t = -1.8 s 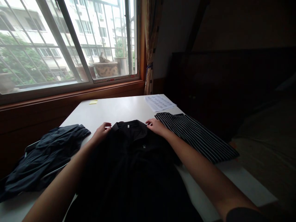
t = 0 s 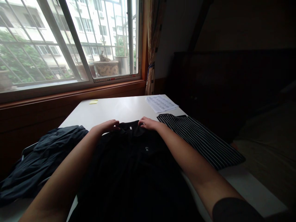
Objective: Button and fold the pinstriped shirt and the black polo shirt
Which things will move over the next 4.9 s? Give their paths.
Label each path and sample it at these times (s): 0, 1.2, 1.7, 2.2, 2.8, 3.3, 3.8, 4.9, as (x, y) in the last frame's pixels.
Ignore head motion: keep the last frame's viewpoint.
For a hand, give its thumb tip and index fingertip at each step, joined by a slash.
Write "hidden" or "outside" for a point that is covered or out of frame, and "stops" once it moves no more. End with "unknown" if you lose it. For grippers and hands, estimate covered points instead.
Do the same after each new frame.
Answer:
black polo shirt: (134, 173) (131, 170) (129, 171) (128, 174) stops
left hand: (119, 129)/(118, 127) (117, 125)/(117, 123) (102, 138)/(100, 135) unknown
right hand: (141, 126)/(138, 125) (138, 122)/(139, 119) (138, 122)/(140, 120) (138, 122)/(140, 121) (139, 122)/(140, 120) (148, 132)/(151, 130) (155, 129)/(158, 128) (174, 134)/(171, 131)

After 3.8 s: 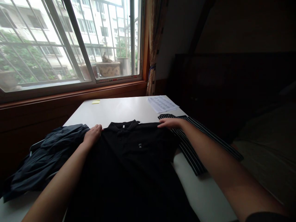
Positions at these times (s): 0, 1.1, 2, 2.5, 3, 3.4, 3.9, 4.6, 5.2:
left hand: (103, 130)/(102, 131) (119, 133)/(120, 126) (116, 131)/(115, 128) (121, 141)/(121, 135) (123, 147)/(121, 148) (124, 149)/(125, 147) (125, 149)/(125, 149) (127, 145)/(124, 146) (127, 145)/(125, 146)
right hand: (157, 128)/(159, 128) (175, 133)/(172, 130) (128, 137)/(130, 128) (129, 143)/(127, 137) (130, 147)/(125, 145) (132, 147)/(128, 146) (132, 146)/(129, 147) (130, 145)/(128, 147) (128, 144)/(127, 146)

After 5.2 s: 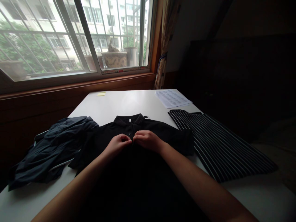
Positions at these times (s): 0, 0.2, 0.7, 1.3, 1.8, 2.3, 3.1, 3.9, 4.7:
left hand: (133, 142)/(131, 142) (133, 142)/(130, 142) (132, 141)/(131, 142) (134, 141)/(133, 143) (131, 143)/(130, 143) (131, 143)/(130, 142) (131, 141)/(125, 141) (133, 141)/(129, 142) (131, 141)/(128, 140)

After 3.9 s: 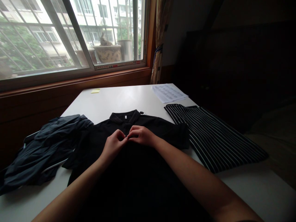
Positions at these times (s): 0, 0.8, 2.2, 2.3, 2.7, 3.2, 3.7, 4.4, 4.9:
left hand: (128, 138)/(125, 139) (127, 138)/(123, 137) (128, 141)/(125, 138) (127, 141)/(126, 138) (126, 138)/(125, 137) (127, 141)/(128, 139) (125, 138)/(126, 132) (122, 139)/(127, 135) (125, 135)/(126, 131)
right hand: (129, 141)/(128, 139) (129, 141)/(128, 138) (131, 140)/(130, 140) (132, 139)/(131, 139) (133, 138)/(131, 138) (133, 135)/(133, 135) (133, 133)/(129, 130) (131, 130)/(131, 130) (134, 130)/(132, 125)

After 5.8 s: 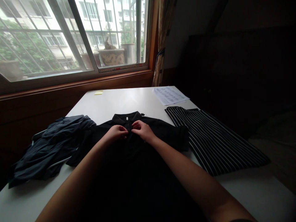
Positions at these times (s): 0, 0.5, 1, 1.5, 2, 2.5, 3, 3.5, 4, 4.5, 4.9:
right hand: (132, 131)/(133, 126) (131, 131)/(132, 127) (131, 130)/(133, 128) (132, 130)/(133, 128) (131, 129)/(133, 128) (131, 130)/(131, 128) (129, 132)/(130, 132) stops

